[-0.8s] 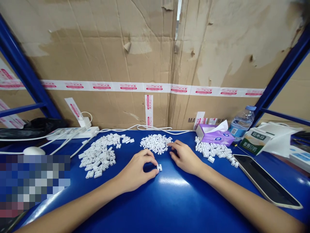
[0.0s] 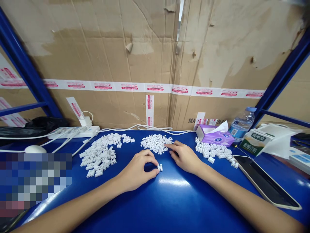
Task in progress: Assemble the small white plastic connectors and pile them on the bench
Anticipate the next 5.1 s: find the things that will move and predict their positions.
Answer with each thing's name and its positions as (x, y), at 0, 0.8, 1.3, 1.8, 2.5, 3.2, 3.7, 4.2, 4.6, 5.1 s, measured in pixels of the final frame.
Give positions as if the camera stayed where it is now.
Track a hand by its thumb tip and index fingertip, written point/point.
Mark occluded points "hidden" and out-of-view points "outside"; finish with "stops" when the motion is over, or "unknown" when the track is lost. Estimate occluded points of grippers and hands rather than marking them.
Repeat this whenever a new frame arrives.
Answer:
small white plastic insert: hidden (168, 150) (162, 166) (161, 167) (162, 168) (161, 169) (160, 169) (160, 167) (162, 164) (162, 165)
right hand: (171, 151)/(164, 145) (170, 151)/(170, 153) (162, 165)/(161, 167) (162, 165)/(161, 170) (162, 165)/(161, 168) (161, 167)/(162, 167) (161, 172)/(161, 171) (162, 171)/(160, 170) (163, 168)/(160, 164) (163, 169)/(161, 163)

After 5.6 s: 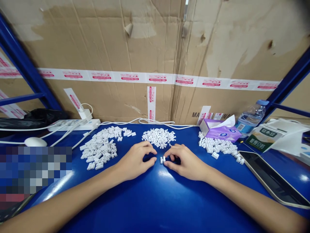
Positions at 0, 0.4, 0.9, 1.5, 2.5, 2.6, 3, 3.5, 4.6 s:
small white plastic insert: hidden hidden hidden (148, 144) (149, 145) (151, 147) (160, 159) stops
left hand: (155, 158)/(158, 157) (147, 144)/(150, 143) (145, 143)/(148, 144) (146, 145)/(149, 145) (147, 145)/(148, 149) (150, 147)/(150, 151) (158, 159)/(158, 162) (158, 159)/(156, 163) (158, 162)/(166, 160)

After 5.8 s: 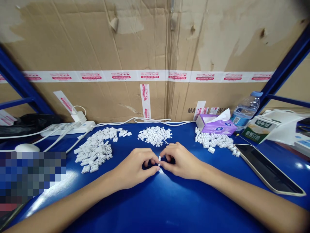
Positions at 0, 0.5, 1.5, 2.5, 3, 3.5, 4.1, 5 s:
small white plastic insert: (158, 165) (160, 167) (156, 160) (156, 160) (157, 158) hidden hidden hidden
left hand: (158, 166)/(159, 166) (158, 166)/(163, 169) (156, 157)/(159, 161) (156, 157)/(158, 155) (153, 155)/(156, 157) (151, 156)/(154, 152) (149, 165)/(150, 151) (150, 166)/(149, 150)
right hand: (160, 163)/(161, 162) (161, 163)/(161, 162) (160, 163)/(160, 163) (160, 164)/(159, 162) (160, 162)/(160, 159) (161, 157)/(160, 156) (164, 158)/(162, 149) (166, 170)/(166, 150)

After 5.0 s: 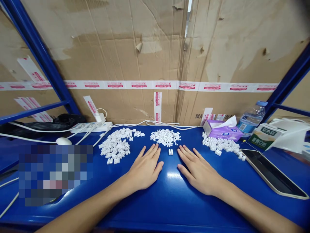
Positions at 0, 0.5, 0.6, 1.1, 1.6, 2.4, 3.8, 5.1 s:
left hand: (163, 162)/(161, 149) (163, 162)/(162, 149) (163, 162)/(162, 149) (163, 162)/(163, 149) (163, 162)/(162, 149) (121, 143)/(127, 142) (166, 150)/(168, 153) (169, 155)/(169, 152)
right hand: (177, 166)/(176, 150) (177, 167)/(172, 149) (176, 170)/(169, 150) (186, 157)/(182, 149) (200, 146)/(202, 141) (188, 156)/(187, 156) (176, 149)/(175, 152) (178, 146)/(175, 146)

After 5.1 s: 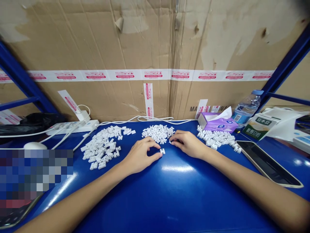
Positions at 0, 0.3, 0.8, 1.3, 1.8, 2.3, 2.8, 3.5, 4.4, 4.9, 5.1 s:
small white plastic insert: (170, 142) (169, 145) (169, 148) (169, 148) (169, 148) (171, 147) (164, 148) stops
right hand: (172, 142)/(169, 142) (171, 145)/(171, 146) (171, 148)/(168, 150) (171, 147)/(170, 150) (172, 148)/(172, 150) (175, 148)/(175, 150) (166, 148)/(166, 152) (165, 150)/(164, 154) (165, 149)/(165, 155) stops

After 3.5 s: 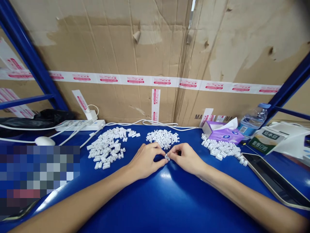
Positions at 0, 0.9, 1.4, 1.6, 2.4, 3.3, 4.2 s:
left hand: (167, 160)/(167, 158) (167, 160)/(168, 160) (167, 160)/(167, 159) (167, 160)/(167, 159) (166, 160)/(167, 160) (150, 144)/(154, 141) (148, 143)/(150, 145)
right hand: (169, 156)/(167, 159) (169, 154)/(169, 161) (171, 155)/(169, 162) (170, 155)/(171, 162) (170, 162)/(168, 160) (172, 158)/(169, 153) (172, 158)/(168, 153)

